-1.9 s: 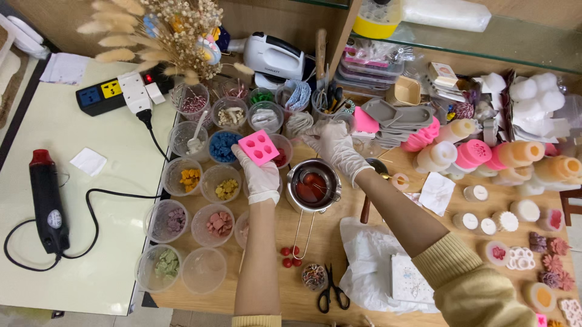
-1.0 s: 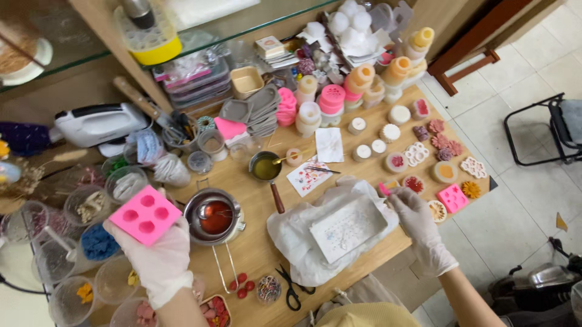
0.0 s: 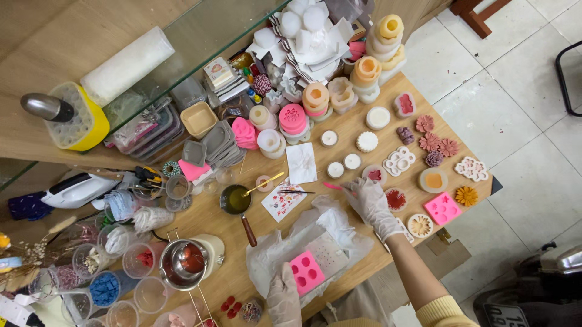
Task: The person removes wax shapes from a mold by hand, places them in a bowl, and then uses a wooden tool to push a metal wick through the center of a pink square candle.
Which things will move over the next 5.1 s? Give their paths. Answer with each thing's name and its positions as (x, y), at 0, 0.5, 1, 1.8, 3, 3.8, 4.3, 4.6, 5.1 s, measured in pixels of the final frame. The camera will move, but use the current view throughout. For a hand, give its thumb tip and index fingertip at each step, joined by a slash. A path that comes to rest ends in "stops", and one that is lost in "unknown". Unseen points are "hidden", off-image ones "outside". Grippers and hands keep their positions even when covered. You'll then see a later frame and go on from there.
left hand: (287, 268)/(286, 267) (286, 293)/(269, 285) outside outside (275, 226)/(280, 215) (273, 224)/(282, 214) (274, 224)/(282, 214) (274, 227)/(282, 213) (277, 230)/(276, 207)
right hand: (344, 193)/(343, 187) (380, 239)/(378, 228) (373, 281)/(372, 266) (288, 215)/(287, 207) (292, 199)/(289, 193) (279, 205)/(281, 196) (280, 199)/(279, 194) (280, 210)/(278, 202) (284, 207)/(282, 198)

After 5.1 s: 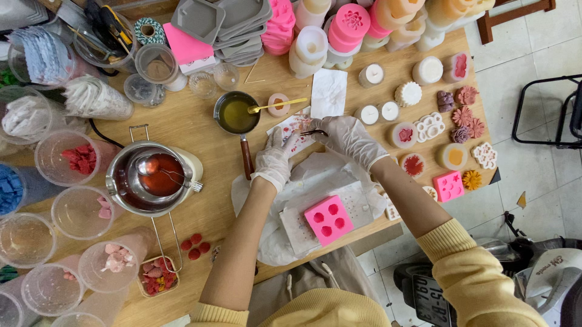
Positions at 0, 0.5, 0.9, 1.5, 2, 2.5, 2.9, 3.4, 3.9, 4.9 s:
black metal tweezers: (314, 133) (324, 130) (327, 130) (324, 133) (322, 132) (323, 128) (313, 129) (316, 129) (324, 126) (329, 124)
left hand: (290, 162)/(295, 135) (285, 160)/(290, 126) (287, 156)/(301, 141) (316, 138)/(277, 128) (315, 137)/(272, 129) (314, 137)/(279, 127) (318, 137)/(281, 126) (292, 160)/(296, 128) (291, 147)/(303, 128) (299, 148)/(304, 136)
right hand: (315, 137)/(313, 125) (327, 134)/(325, 127) (330, 133)/(333, 127) (330, 134)/(330, 127) (330, 134)/(329, 126) (335, 131)/(334, 123) (319, 133)/(318, 125) (319, 135)/(318, 124) (329, 131)/(331, 124) (334, 126)/(336, 121)

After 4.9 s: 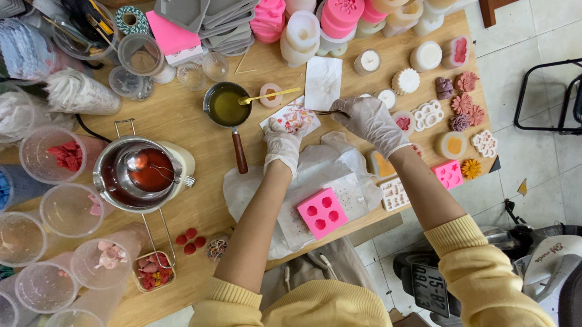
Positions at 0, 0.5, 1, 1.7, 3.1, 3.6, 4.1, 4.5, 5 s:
black metal tweezers: (329, 113) (321, 113) (319, 113) (318, 111) (321, 110) (320, 109) (318, 108) (319, 105) (328, 105)
left hand: (299, 137)/(304, 125) (311, 114)/(284, 114) (310, 113)/(284, 117) (317, 115)/(277, 119) (313, 114)/(286, 117) (305, 106)/(286, 114) (312, 111)/(283, 115) (277, 107)/(282, 112) (301, 144)/(297, 122)
right hand: (334, 114)/(336, 110) (328, 118)/(330, 112) (329, 118)/(332, 110) (329, 130)/(333, 112) (331, 115)/(337, 109) (328, 113)/(334, 109) (326, 114)/(333, 111) (328, 109)/(331, 108) (335, 109)/(335, 105)

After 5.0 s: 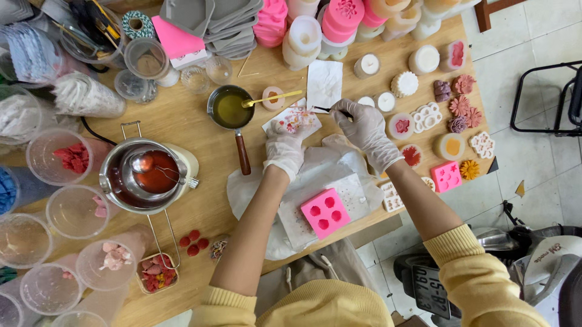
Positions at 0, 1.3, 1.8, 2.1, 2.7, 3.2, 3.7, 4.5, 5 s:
black metal tweezers: (328, 110) (317, 109) (328, 113) (350, 144) (382, 289) (418, 238) (423, 188) hidden hidden
left hand: (301, 147)/(297, 126) (302, 139)/(314, 120) (299, 130)/(312, 115) (316, 139)/(310, 128) (337, 250)/(342, 241) (284, 275)/(284, 264) (277, 216)/(278, 211) (281, 213)/(282, 207) (289, 229)/(293, 219)
right hand: (335, 114)/(335, 110) (323, 113)/(330, 110) (334, 118)/(336, 114) (360, 149)/(358, 152) (379, 276)/(373, 271) (407, 224)/(411, 216) (409, 183)/(413, 177) (332, 129)/(340, 114) (321, 121)/(319, 112)

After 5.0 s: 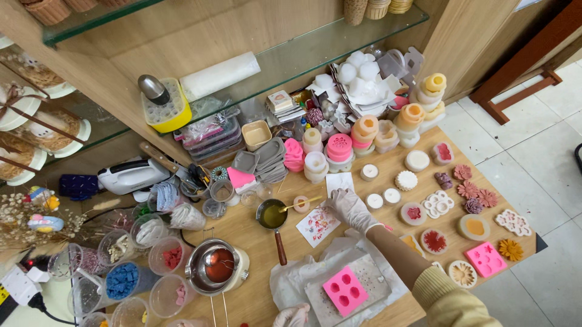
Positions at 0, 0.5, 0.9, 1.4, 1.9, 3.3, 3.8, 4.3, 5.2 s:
pink square silicone mold with four cavities: (345, 291) (345, 291) (345, 291) (345, 291) (346, 282) (143, 308) (135, 324) outside outside
small white folded tissue: (339, 185) (339, 184) (327, 196) (346, 258) stops
left hand: (313, 296)/(316, 289) (298, 310)/(301, 301) (298, 313)/(299, 312) (336, 315)/(334, 303) (370, 320)/(356, 310) outside/(116, 320) unknown
right hand: (331, 208)/(328, 203) (328, 207)/(325, 203) (331, 202)/(332, 198) (353, 294)/(348, 279) (375, 302)/(369, 294) unknown

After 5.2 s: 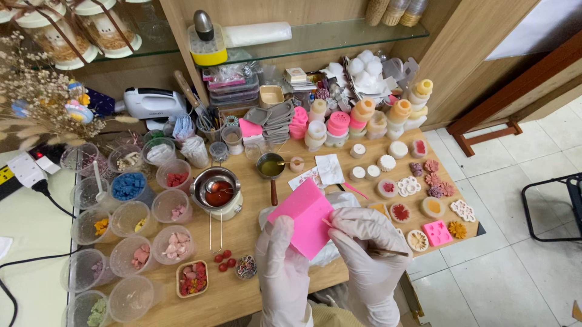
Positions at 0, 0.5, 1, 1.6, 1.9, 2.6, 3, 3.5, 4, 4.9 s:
pink square silicone mold with four cavities: (305, 218) (322, 218) (315, 220) (308, 218) (315, 223) (313, 219) (325, 225) (328, 223) (322, 224) (331, 234)
long wooden skewer: (387, 253) (363, 289) (384, 257) (406, 224) (441, 244) (396, 219) (392, 268) (383, 259) (383, 232) (451, 264)
left hand: (280, 224)/(291, 209) (297, 223)/(315, 211) (313, 237)/(310, 214) (289, 224)/(303, 201) (312, 237)/(308, 214) (330, 234)/(320, 208) (314, 235)/(325, 211) (320, 242)/(326, 215) (317, 233)/(322, 209) (331, 242)/(329, 224)
right hand: (328, 234)/(337, 225) (318, 240)/(332, 237) (380, 260)/(350, 222) (409, 230)/(384, 217) (465, 251)/(425, 227) (329, 225)/(362, 212) (346, 227)/(381, 266) (336, 242)/(372, 253) (338, 235)/(374, 225) (423, 278)/(387, 261)

